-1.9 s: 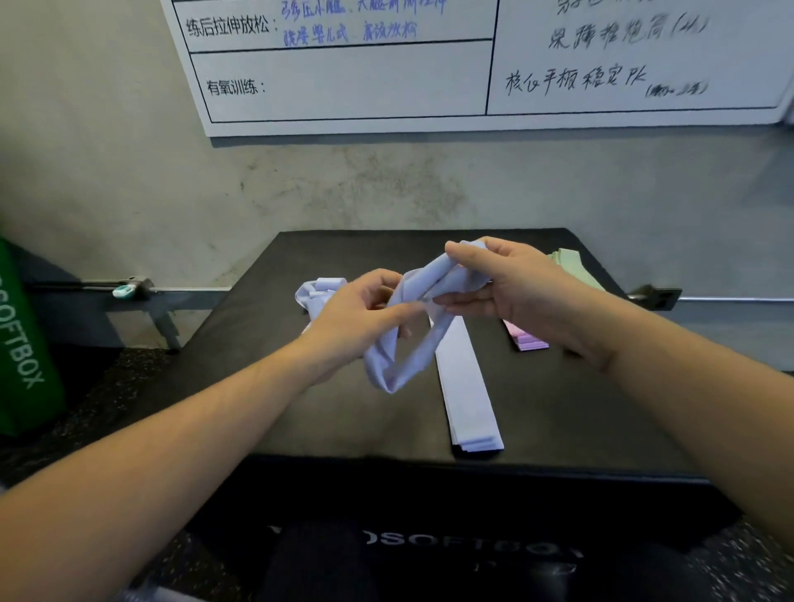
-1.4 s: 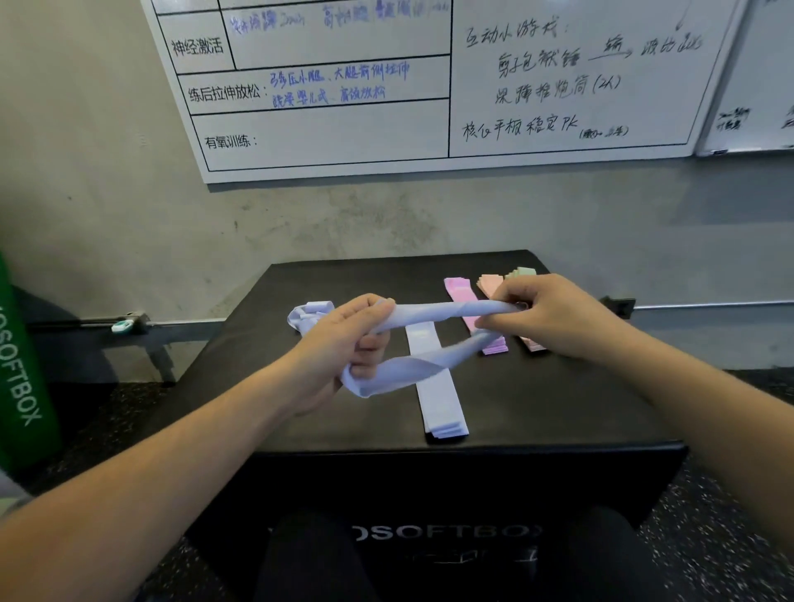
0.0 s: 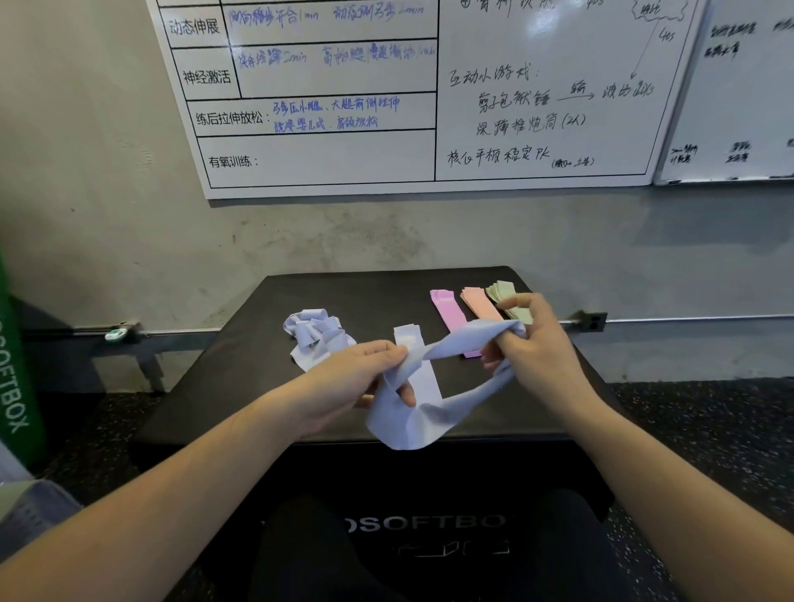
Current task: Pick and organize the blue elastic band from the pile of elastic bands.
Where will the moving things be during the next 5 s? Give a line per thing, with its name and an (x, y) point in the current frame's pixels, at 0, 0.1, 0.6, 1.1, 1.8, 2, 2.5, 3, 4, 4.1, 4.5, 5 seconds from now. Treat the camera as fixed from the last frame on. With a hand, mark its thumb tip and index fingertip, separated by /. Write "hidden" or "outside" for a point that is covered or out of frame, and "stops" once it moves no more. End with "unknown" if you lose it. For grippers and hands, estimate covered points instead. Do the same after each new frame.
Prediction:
light blue elastic band: (437, 379) (438, 385) (422, 399) (439, 394) (454, 397) (453, 396) (447, 395) (447, 405) (422, 381) (421, 388) (418, 395) (426, 409)
left hand: (406, 347)/(409, 374) (405, 356)/(414, 378) (414, 376)/(410, 367) (397, 347)/(403, 369) (404, 398)/(428, 383) (406, 390)/(436, 380) (453, 358)/(454, 362) (453, 375)/(449, 363) (421, 339)/(427, 348) (414, 344)/(421, 351) (406, 346)/(413, 359) (388, 360)/(394, 371)
right hand: (505, 330)/(497, 311) (487, 343)/(468, 330) (482, 369)/(455, 349) (490, 380)/(490, 369) (485, 360)/(473, 339) (480, 347)/(473, 333) (480, 356)/(468, 355) (469, 359)/(459, 357) (453, 429)/(450, 438) (462, 427)/(464, 435) (461, 438)/(474, 442) (509, 405)/(496, 416)

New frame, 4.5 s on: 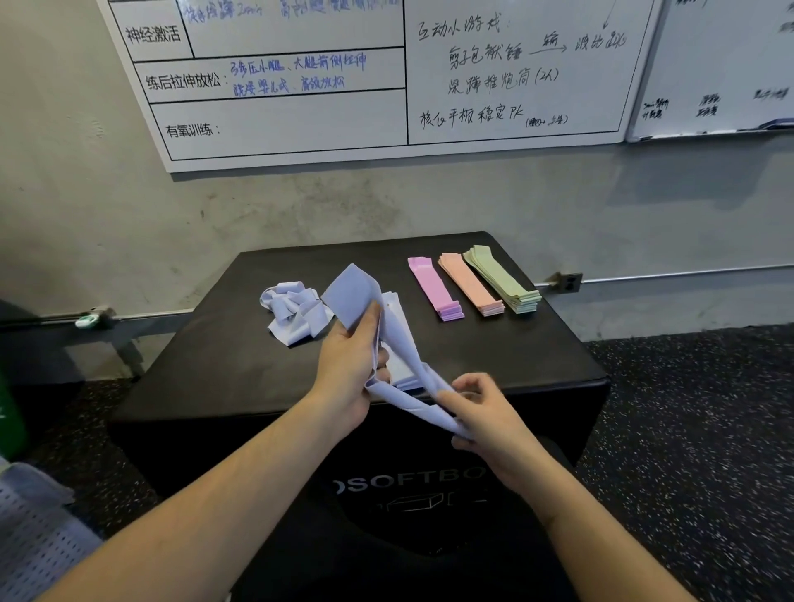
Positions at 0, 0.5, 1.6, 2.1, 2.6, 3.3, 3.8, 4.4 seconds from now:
light blue elastic band: (391, 354) (400, 366) (399, 356) (393, 352) (406, 344) (410, 363) (408, 327) (402, 309)
left hand: (376, 305)/(384, 318) (361, 322)/(367, 332) (356, 305)/(360, 305) (348, 300)/(350, 301) (365, 296)/(373, 296) (358, 296)/(361, 301) (367, 272)/(371, 282) (376, 271)/(376, 276)
right hand: (434, 391)/(447, 395) (479, 357)/(466, 368) (477, 369)/(476, 389) (470, 382)/(448, 378) (452, 396)/(457, 382) (466, 401)/(460, 373) (443, 381)/(443, 371) (428, 363)/(419, 350)

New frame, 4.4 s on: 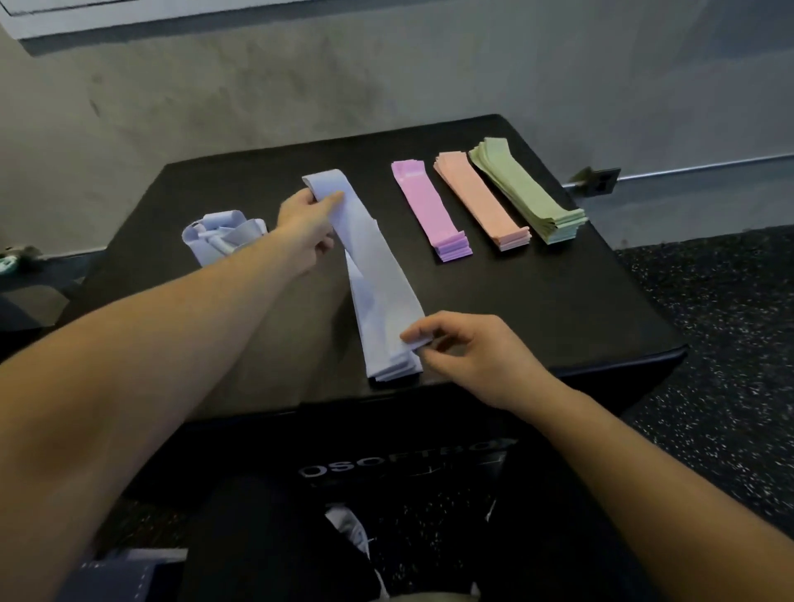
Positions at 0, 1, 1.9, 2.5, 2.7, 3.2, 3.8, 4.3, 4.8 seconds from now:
light blue elastic band: (375, 267) (352, 313) stops
light blue elastic band: hidden (249, 270) (236, 276) (259, 285) (265, 280) (320, 278) (330, 325) (345, 337) (325, 329)
left hand: (337, 193)/(337, 200) (324, 242)/(321, 228) (240, 303)/(228, 281) (254, 317)/(232, 278) (265, 324)/(243, 282) (301, 313)/(285, 269) (227, 243)/(256, 296) (255, 192)/(277, 230) (291, 167)/(309, 214)
right hand: (421, 352)/(405, 339) (396, 341)/(388, 332) (237, 299)/(234, 256) (275, 268)/(240, 263) (287, 264)/(259, 256) (334, 233)/(317, 240) (382, 258)/(384, 260) (369, 350)/(393, 265) (365, 330)/(352, 325)

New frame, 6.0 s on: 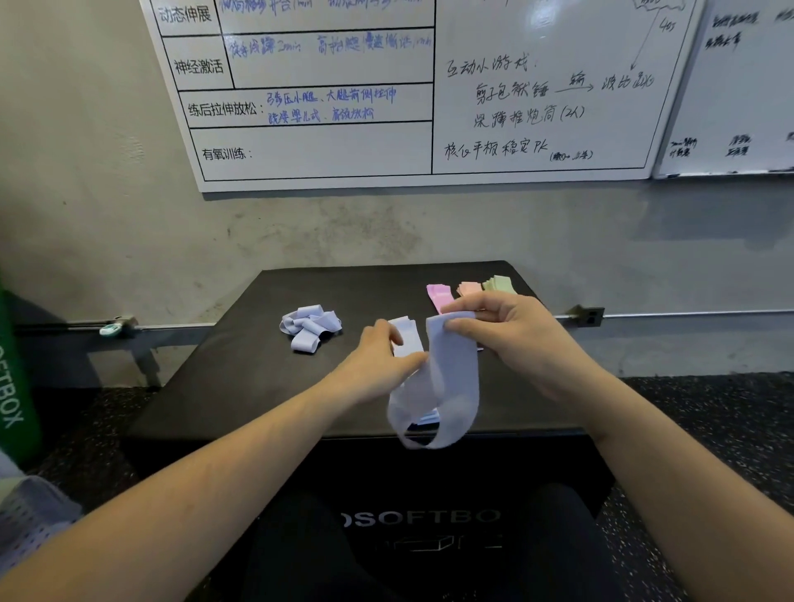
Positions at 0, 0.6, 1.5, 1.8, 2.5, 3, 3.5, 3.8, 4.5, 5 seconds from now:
light blue elastic band: (440, 379) (443, 384) (418, 345) (415, 340) (415, 343) (420, 354) (420, 340) (431, 332) (412, 346) (412, 359)
left hand: (423, 349)/(402, 346) (451, 316)/(462, 327) (396, 282)/(415, 286) (392, 281)/(410, 283) (379, 275)/(399, 278) (358, 314)/(363, 300) (385, 291)/(390, 297) (394, 292)/(394, 300) (398, 308)/(395, 310) (393, 319)/(387, 312)
right hand: (446, 320)/(440, 310) (448, 305)/(440, 294) (440, 403)/(437, 395) (422, 414)/(429, 407) (446, 430)/(445, 434) (473, 398)/(463, 388) (476, 409)/(465, 379) (479, 397)/(477, 375) (420, 394)/(415, 385) (416, 407)/(410, 402)

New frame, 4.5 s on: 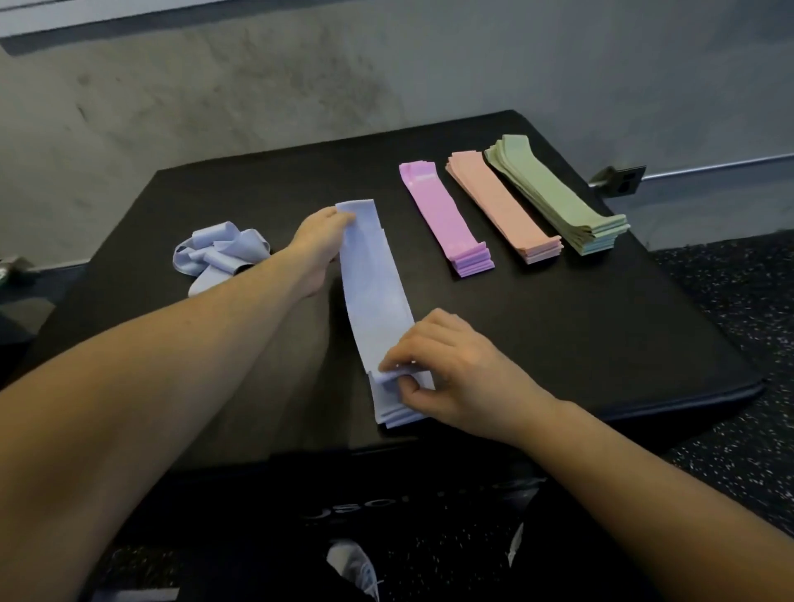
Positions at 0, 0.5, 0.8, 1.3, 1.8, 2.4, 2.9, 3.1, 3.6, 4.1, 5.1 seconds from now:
light blue elastic band: (373, 292) (379, 311) (382, 353) stops
light blue elastic band: hidden (212, 278) (212, 278) (227, 284) (209, 278) (283, 259) (272, 296) (265, 320) (243, 347) (232, 426) (323, 486)
light blue elastic band: hidden (222, 245) (222, 245) (222, 245) (222, 245) (258, 292) (245, 281) stops
left hand: (350, 214)/(347, 216) (346, 232)/(335, 221) (274, 287)/(285, 275) (222, 315)/(218, 310) (209, 306)/(171, 280) (246, 326)/(228, 281) (213, 259)/(236, 287) (242, 272)/(232, 248) (142, 259)/(123, 273) (203, 326)/(198, 302) (317, 308)/(382, 277)
right hand: (396, 382)/(385, 366) (390, 405)/(382, 389) (357, 352)/(350, 352) (255, 301)/(233, 290) (220, 273)/(219, 282) (272, 223)/(262, 219) (259, 230)/(246, 229) (250, 255)/(250, 232) (289, 253)/(291, 224) (250, 166)/(164, 75) unknown

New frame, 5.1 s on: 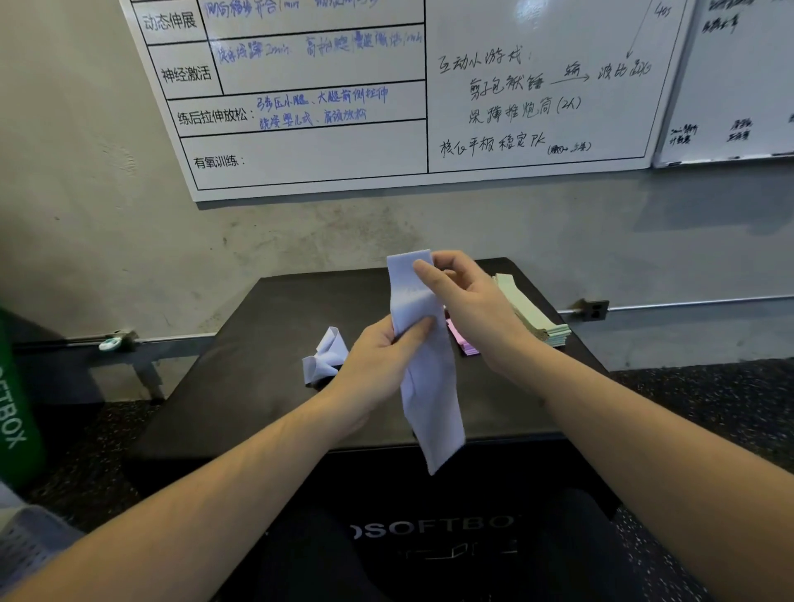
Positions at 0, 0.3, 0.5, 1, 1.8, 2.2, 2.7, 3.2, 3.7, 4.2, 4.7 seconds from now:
light blue elastic band: (426, 357) (421, 369) (429, 365) (433, 340) (420, 330) (420, 355) (421, 395) stops
light blue elastic band: (325, 356) (325, 356) (325, 356) (325, 356) (325, 356) (325, 356) (325, 356) (322, 363) (367, 377) (402, 369) (392, 382)
left hand: (427, 316)/(440, 314) (408, 303)/(427, 316) (393, 306)/(417, 317) (374, 311)/(375, 300) (392, 317)/(391, 314) (396, 335)/(395, 330) (356, 342)/(354, 326) (321, 353)/(324, 342) (368, 357)/(369, 331) (372, 323)/(386, 326) (388, 324)/(395, 325)
right hand: (417, 264)/(417, 267) (421, 334)/(422, 321) (431, 374)/(425, 367) (466, 372)/(464, 346) (436, 391)/(431, 383) (429, 415)/(423, 414) (409, 372)/(406, 375) (385, 373)/(374, 368) (371, 331)/(373, 329) (417, 318)/(403, 332) (421, 331)/(419, 327)

